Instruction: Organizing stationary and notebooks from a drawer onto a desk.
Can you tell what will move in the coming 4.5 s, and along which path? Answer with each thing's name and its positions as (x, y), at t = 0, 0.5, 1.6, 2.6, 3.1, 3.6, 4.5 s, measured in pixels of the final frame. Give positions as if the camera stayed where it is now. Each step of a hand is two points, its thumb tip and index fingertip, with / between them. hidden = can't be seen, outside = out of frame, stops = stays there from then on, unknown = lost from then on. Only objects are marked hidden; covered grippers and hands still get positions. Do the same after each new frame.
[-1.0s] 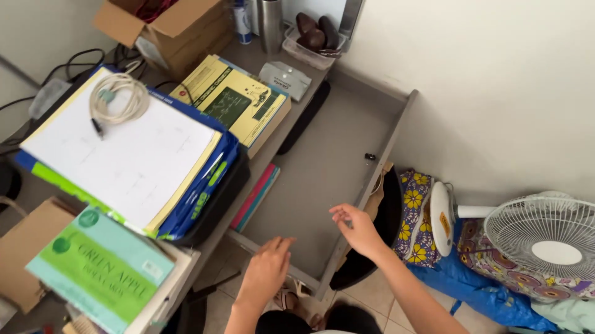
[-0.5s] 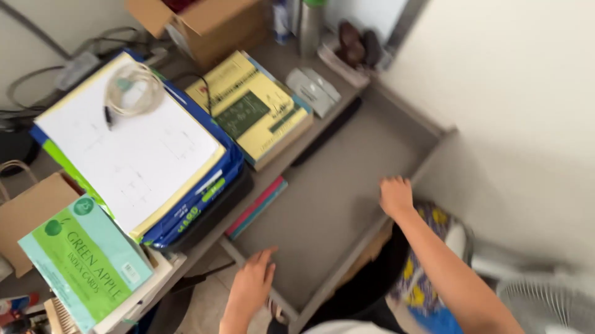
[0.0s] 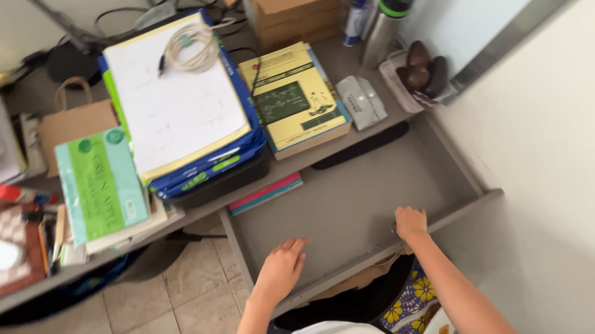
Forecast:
black binder clip: (394, 227) (295, 238) hidden hidden hidden hidden hidden
pink and teal book: (267, 193) (267, 193) (267, 193) (267, 193) (267, 193) (267, 193) (281, 185)
left hand: (301, 255)/(305, 239) (311, 241)/(301, 223) (86, 182)/(74, 173) (264, 231)/(265, 218) (267, 194)/(264, 192) (256, 190)/(264, 199) (259, 197)/(265, 201)
right hand: (404, 219)/(401, 215) (317, 226)/(314, 221) (154, 253)/(148, 252) (310, 212)/(305, 208) (315, 198)/(311, 196) (316, 205)/(310, 202) (321, 190)/(318, 188)

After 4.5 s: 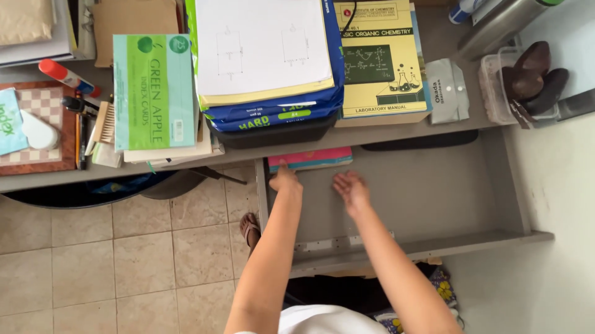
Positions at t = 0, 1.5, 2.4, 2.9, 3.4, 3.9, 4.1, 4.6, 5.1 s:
clear plastic ruler: (342, 242) (334, 249) (226, 178) (129, 115) (152, 88) stops
stack of blue VECO spiral notebooks: hidden (302, 174) (302, 174) (302, 174) (302, 172) (302, 168) (301, 168) (331, 198) (347, 215)
pink and teal book: (311, 159) (289, 208) stops
left hand: (281, 161)/(285, 167) (311, 260)/(307, 237) (158, 161)/(146, 140) (154, 135)/(136, 104) (285, 205)/(266, 177) (286, 198)/(268, 175) (287, 196)/(270, 176) (305, 212)/(283, 196) (324, 224)/(309, 207)
right hand: (348, 176)/(344, 172) (343, 253)/(343, 241) (263, 152)/(251, 117) (313, 184)/(322, 165) (322, 166)/(327, 170) (315, 166)/(320, 165) (314, 168)/(319, 168) (347, 217)/(347, 214) (369, 238)/(365, 228)

